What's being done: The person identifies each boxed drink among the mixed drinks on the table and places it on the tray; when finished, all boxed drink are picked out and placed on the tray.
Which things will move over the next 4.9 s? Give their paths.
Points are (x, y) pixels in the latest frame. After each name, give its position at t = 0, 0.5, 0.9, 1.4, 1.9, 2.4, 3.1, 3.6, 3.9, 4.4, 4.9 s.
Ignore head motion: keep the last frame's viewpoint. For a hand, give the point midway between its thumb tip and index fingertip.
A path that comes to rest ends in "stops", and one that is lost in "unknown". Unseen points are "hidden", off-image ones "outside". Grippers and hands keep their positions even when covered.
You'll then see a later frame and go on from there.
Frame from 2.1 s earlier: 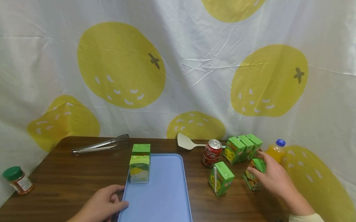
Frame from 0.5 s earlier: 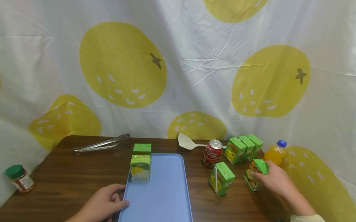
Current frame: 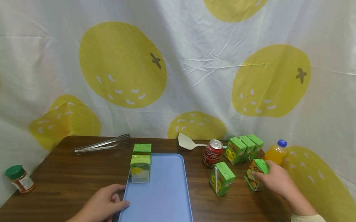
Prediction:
green drink carton with brown picture: (255, 175) (255, 174) (254, 173) (253, 169) (252, 163) (250, 159) (240, 150) (224, 149) (213, 152) (194, 159) (178, 167)
right hand: (256, 163) (256, 162) (255, 161) (252, 159) (251, 154) (249, 151) (239, 144) (224, 142) (213, 146) (194, 154) (179, 161)

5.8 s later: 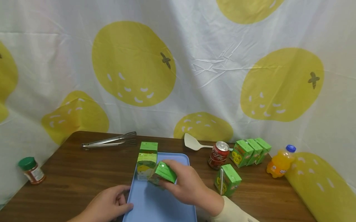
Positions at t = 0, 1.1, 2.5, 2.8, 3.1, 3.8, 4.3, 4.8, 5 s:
green drink carton with brown picture: (163, 175) (149, 182) (145, 183) stops
right hand: (163, 169) (149, 175) (145, 174) (145, 173) (149, 172) (158, 172) (170, 169) (189, 163) (196, 162)

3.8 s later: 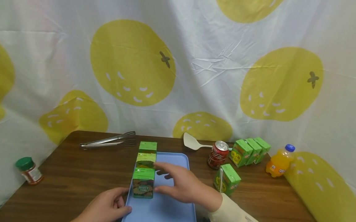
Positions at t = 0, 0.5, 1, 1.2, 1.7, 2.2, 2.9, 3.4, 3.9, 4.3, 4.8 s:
right hand: (157, 172) (170, 169) (189, 163) (195, 161) (209, 158) (220, 161) (222, 165) (223, 165) (222, 166) (222, 167) (222, 170)

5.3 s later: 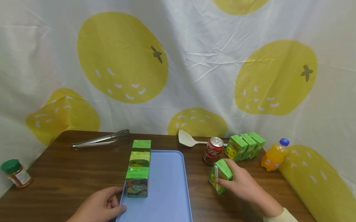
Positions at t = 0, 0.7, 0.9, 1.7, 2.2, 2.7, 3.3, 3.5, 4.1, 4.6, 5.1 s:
green juice box with straw: (220, 177) (219, 175) (219, 175) (215, 175) (202, 167) (190, 159) (178, 153) (176, 152) (173, 152) stops
right hand: (217, 167) (216, 166) (216, 166) (213, 164) (201, 159) (188, 152) (178, 147) (175, 146) (172, 145) stops

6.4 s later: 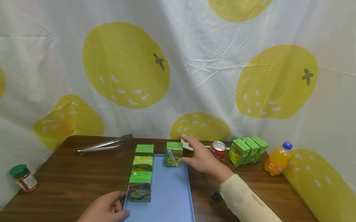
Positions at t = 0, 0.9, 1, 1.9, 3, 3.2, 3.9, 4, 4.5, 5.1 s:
right hand: (181, 145) (199, 145) (203, 144) (227, 141) (237, 144) stops

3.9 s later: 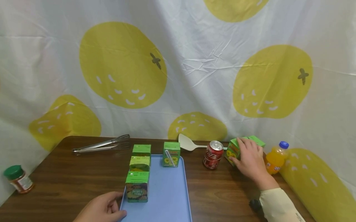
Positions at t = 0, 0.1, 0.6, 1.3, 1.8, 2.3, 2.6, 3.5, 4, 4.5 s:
green juice box with yellow print: (234, 152) (234, 151) (233, 152) (231, 152) (230, 153) (230, 154) (230, 154) (231, 154) (234, 152) (239, 146)
right hand: (233, 146) (233, 146) (234, 146) (233, 146) (231, 146) (231, 148) (229, 148) (229, 149) (232, 145) (237, 139)

